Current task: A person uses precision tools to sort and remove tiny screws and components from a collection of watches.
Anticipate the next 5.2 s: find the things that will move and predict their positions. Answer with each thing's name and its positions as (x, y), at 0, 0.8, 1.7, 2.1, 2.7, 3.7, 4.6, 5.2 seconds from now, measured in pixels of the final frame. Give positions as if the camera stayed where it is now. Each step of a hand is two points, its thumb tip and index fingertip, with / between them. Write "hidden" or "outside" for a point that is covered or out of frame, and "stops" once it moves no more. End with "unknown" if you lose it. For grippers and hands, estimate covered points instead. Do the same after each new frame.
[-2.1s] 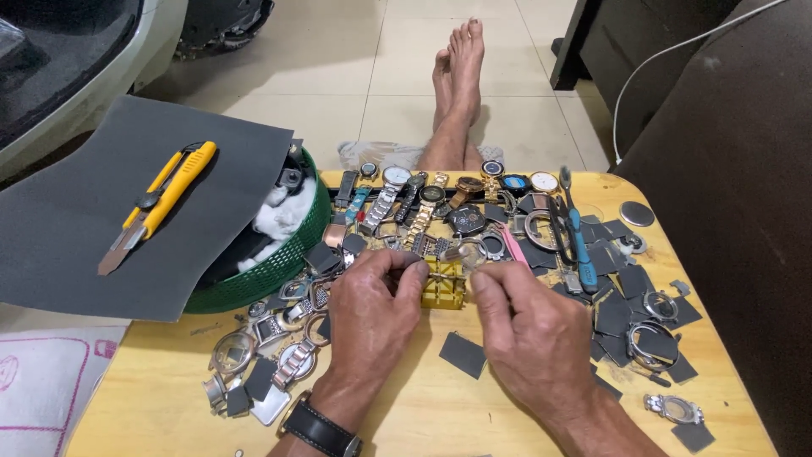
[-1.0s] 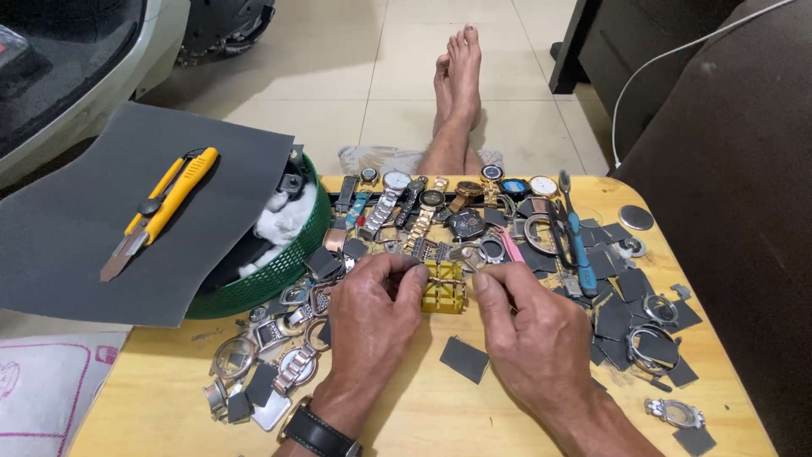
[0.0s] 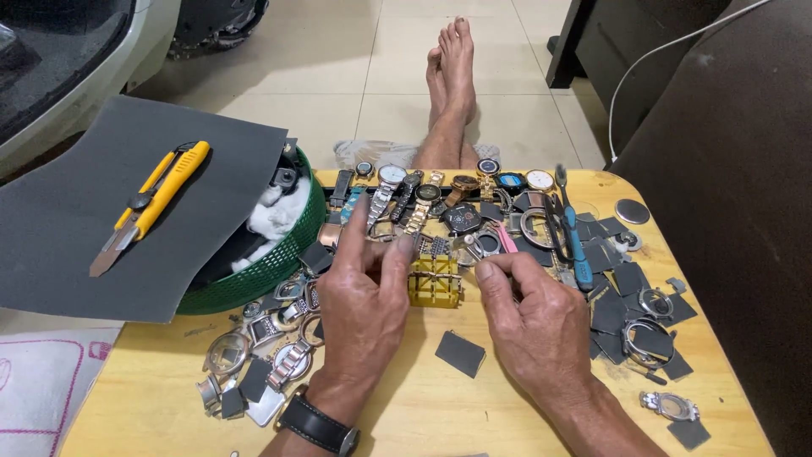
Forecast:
yellow plastic watch band holder: (435, 283) (435, 286) (441, 286) (442, 286) (441, 286) (442, 287) (450, 289) (440, 288)
left hand: (408, 245)/(361, 196) (402, 242)/(409, 267) (434, 250)/(421, 293) (432, 246)/(411, 296) (432, 247)/(415, 296) (431, 247)/(412, 297) (450, 258)/(429, 287) (418, 246)/(414, 237)

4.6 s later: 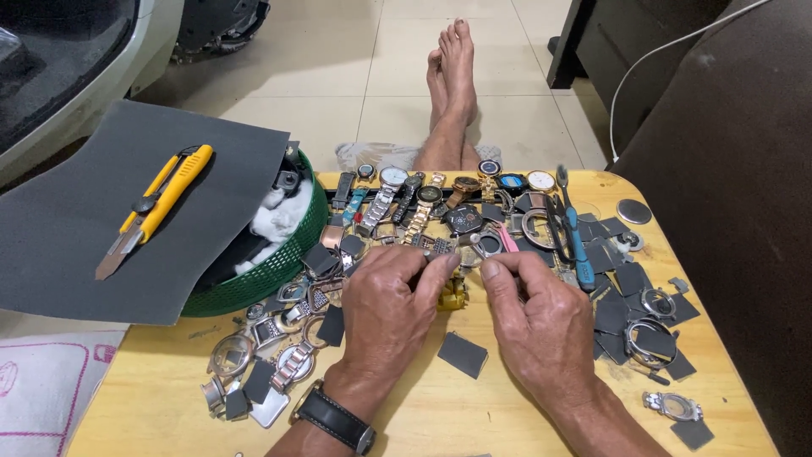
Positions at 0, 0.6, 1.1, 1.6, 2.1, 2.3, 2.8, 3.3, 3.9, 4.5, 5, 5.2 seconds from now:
short metal watch band piece: hidden (404, 236) (413, 252) (412, 248) (429, 257) stops
left hand: (451, 261)/(431, 290) (419, 249)/(415, 239) (420, 270)/(407, 229) (426, 262)/(422, 246) (427, 256)/(432, 264) (426, 257)/(435, 267) (425, 254)/(432, 265) (427, 257)/(432, 269) (430, 258)/(439, 266) stops

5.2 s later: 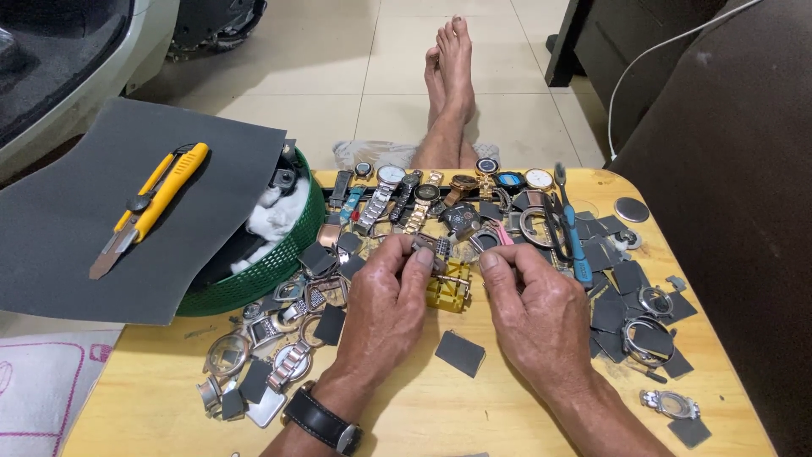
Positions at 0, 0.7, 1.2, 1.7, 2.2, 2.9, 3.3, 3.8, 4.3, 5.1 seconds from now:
yellow plastic watch band holder: (449, 287) (449, 287) (449, 287) (449, 287) (449, 287) (449, 287) (449, 287) (449, 287) (433, 285) (442, 283)
small watchmaker's hammer with white tip: hidden hidden hidden (479, 244) (485, 231) (477, 234) (450, 242) (448, 242) (458, 229) (462, 233)
short metal watch band piece: (429, 255) (429, 255) (429, 252) (440, 247) (438, 246) (440, 249) (424, 246) (424, 244) (416, 243) (420, 252)
left hand: (428, 256)/(435, 263) (427, 256)/(434, 262) (429, 257)/(436, 262) (442, 261)/(441, 260) (439, 258)/(441, 257) (442, 264)/(445, 274) (426, 260)/(434, 262) (426, 260)/(432, 265) (416, 254)/(425, 266) (422, 262)/(432, 261)
right hand: (490, 263)/(486, 265) (488, 262)/(485, 264) (491, 263)/(488, 260) (488, 263)/(487, 251) (502, 262)/(500, 252) (496, 265)/(495, 255) (475, 251)/(473, 257) (472, 253)/(473, 253) (447, 272)/(476, 244) (449, 314)/(480, 228)

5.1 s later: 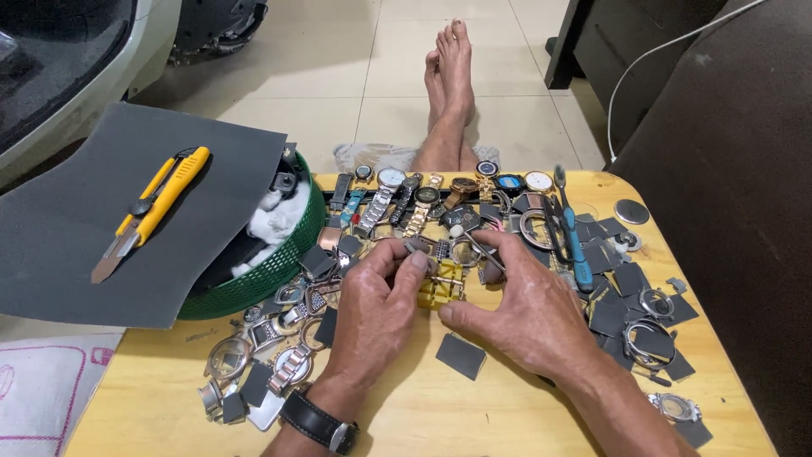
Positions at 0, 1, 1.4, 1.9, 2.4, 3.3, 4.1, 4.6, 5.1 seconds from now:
small watchmaker's hammer with white tip: (462, 235) (461, 237) (459, 236) (459, 238) (460, 237) (470, 238) (457, 226) (454, 245) (470, 253)
short metal watch band piece: (420, 254) (418, 251) (418, 252) (419, 251) (424, 250) (429, 248) (440, 248) stops
left hand: (423, 264)/(433, 263) (421, 260)/(429, 258) (421, 261)/(429, 265) (424, 261)/(432, 258) (427, 262)/(433, 259) (432, 265)/(434, 253) (438, 269)/(439, 250) (443, 271)/(448, 252) (445, 269)/(445, 266)
right hand: (450, 316)/(481, 231) (447, 310)/(482, 236) (447, 310)/(482, 238) (447, 310)/(482, 238) (447, 306)/(482, 239) (488, 263)/(487, 246) (478, 258)/(475, 249) (481, 268)/(472, 274) (490, 264)/(484, 267)

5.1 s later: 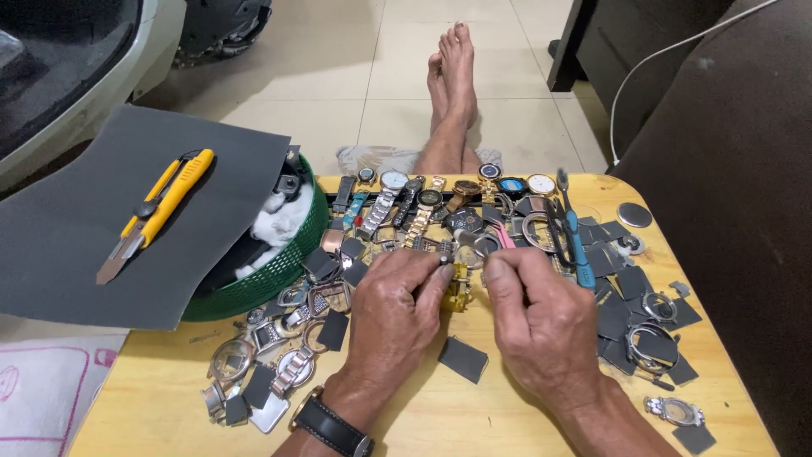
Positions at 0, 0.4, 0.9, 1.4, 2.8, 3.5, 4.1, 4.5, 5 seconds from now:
small watchmaker's hammer with white tip: (472, 256) (469, 253) (475, 234) (475, 234) (475, 233) (475, 233) (490, 242) (475, 246) (468, 251)
short metal watch band piece: (445, 254) (422, 243) (434, 248) (439, 253) (441, 251) (442, 252) (455, 257) (459, 261) (460, 264)
left hand: (447, 272)/(447, 269) (424, 257)/(427, 251) (437, 265)/(439, 259) (439, 270)/(442, 265) (443, 269)/(448, 260) (445, 271)/(449, 259) (455, 273)/(461, 256) (457, 274)/(462, 262) (455, 275)/(464, 255)
right hand: (493, 267)/(486, 270) (492, 263)/(489, 272) (495, 263)/(493, 251) (495, 261)/(494, 251) (494, 262)/(494, 252) (494, 263)/(495, 252) (498, 265)/(493, 251) (497, 271)/(489, 272) (491, 276)/(483, 274)

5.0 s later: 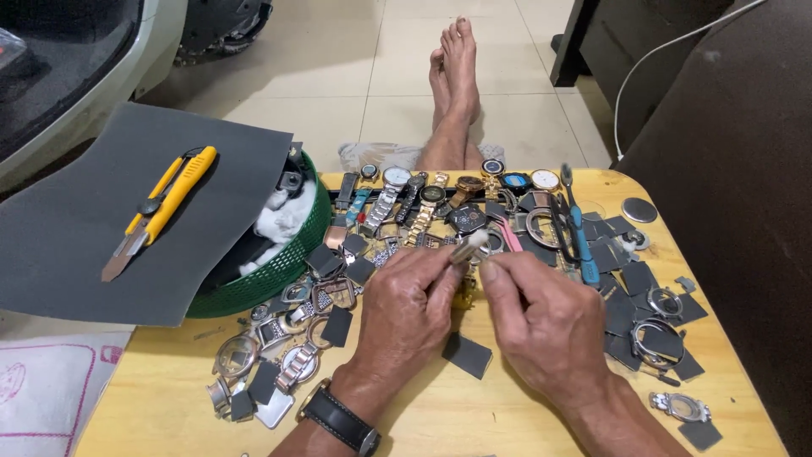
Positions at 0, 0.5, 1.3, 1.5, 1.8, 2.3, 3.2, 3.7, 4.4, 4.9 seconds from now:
small watchmaker's hammer with white tip: (469, 248) (484, 243) (479, 239) (491, 231) (480, 242) (479, 254) (482, 248) (507, 230) (499, 237) (524, 220)
right hand: (493, 272)/(485, 270) (504, 269)/(495, 274) (495, 268)/(495, 257) (513, 261)/(511, 245) (507, 269)/(495, 267) (498, 281)/(491, 269) (504, 280)/(499, 265) (522, 264)/(521, 255) (522, 266)/(515, 256) (531, 258)/(535, 245)

